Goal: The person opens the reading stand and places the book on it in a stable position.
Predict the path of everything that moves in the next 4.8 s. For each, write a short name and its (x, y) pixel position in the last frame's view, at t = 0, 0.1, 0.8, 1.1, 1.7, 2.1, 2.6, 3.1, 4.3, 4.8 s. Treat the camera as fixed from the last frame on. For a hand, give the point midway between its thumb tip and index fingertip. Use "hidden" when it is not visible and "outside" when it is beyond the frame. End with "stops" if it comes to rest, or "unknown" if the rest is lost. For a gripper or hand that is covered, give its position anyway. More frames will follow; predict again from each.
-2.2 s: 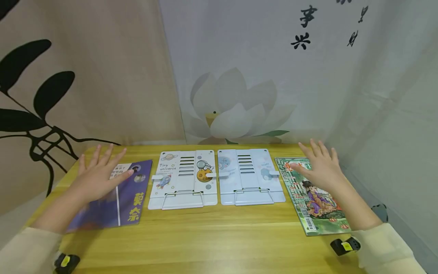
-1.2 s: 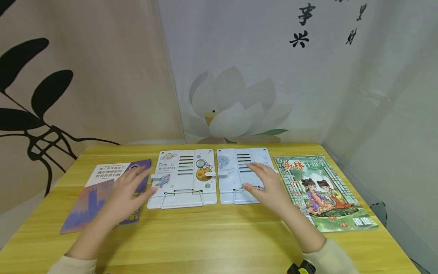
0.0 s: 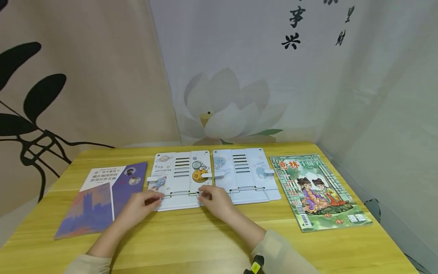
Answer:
left hand: (159, 199) (160, 199) (159, 198) (159, 200) (158, 195) (153, 171) (151, 164) (153, 168) (145, 153) (142, 148)
right hand: (194, 194) (194, 194) (192, 196) (192, 198) (192, 191) (206, 166) (205, 162) (203, 165) (203, 155) (204, 157)

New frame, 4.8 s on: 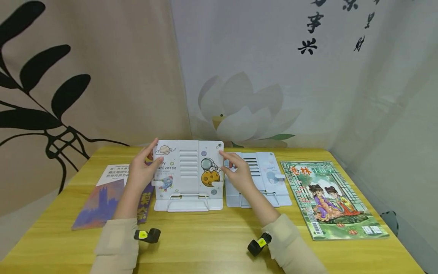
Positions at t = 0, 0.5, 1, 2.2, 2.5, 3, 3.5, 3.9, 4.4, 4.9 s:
white reading stand with space cartoons: (189, 175) (186, 175) (183, 176) (179, 183) (178, 183) (179, 181) (180, 180) (180, 181) (185, 181) (191, 180)
left hand: (156, 147) (153, 145) (156, 143) (173, 146) (169, 145) (162, 146) (162, 146) (164, 146) (184, 145) (202, 151)
right hand: (216, 158) (212, 163) (208, 172) (176, 189) (174, 195) (191, 188) (200, 195) (200, 194) stops

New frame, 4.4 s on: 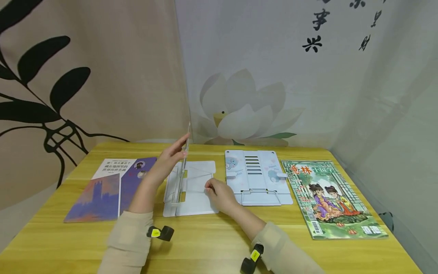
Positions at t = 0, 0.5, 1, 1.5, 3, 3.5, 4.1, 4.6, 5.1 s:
white reading stand with space cartoons: (185, 178) (192, 177) (191, 177) (191, 177) (187, 174) (188, 163) stops
left hand: (185, 142) (203, 148) (202, 142) (201, 132) (159, 142) (161, 134) (160, 132) (134, 145) (104, 160)
right hand: (202, 188) (202, 188) (202, 182) (194, 179) (214, 148) (214, 136) (214, 136) (194, 159) (168, 179)

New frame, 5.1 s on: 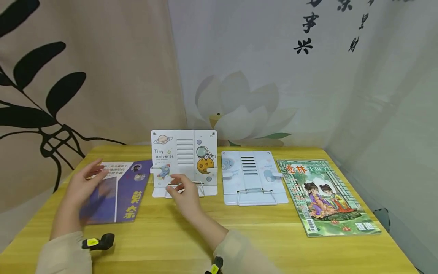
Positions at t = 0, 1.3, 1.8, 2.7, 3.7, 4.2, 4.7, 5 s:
purple and white art book: (112, 191) (114, 193) (115, 195) (103, 186) (136, 161) (161, 150) (177, 134) (181, 128)
left hand: (101, 163) (89, 183) (86, 180) (68, 176) (99, 154) (124, 143) (143, 124) (149, 116)
right hand: (164, 181) (136, 201) (136, 206) (133, 202) (165, 172) (187, 158) (202, 137) (206, 128)

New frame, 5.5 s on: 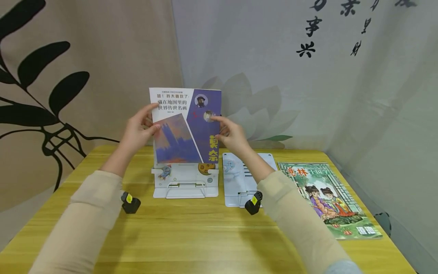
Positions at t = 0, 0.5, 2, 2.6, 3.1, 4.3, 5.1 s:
purple and white art book: (185, 127) (185, 134) (184, 160) stops
left hand: (155, 114) (155, 120) (156, 146) (155, 139) (191, 157) (237, 192) (239, 199)
right hand: (209, 127) (207, 133) (206, 153) (217, 148) (243, 159) (269, 193) (268, 196)

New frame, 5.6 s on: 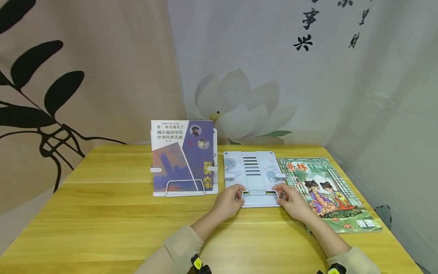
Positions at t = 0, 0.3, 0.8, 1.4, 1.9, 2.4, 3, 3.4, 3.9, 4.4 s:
left hand: (241, 196) (242, 198) (239, 179) (235, 169) (234, 170) (235, 170) (236, 165) (232, 163) (231, 167) (235, 174)
right hand: (270, 194) (272, 197) (276, 178) (272, 169) (271, 171) (273, 169) (278, 160) (278, 157) (277, 154) (273, 151)

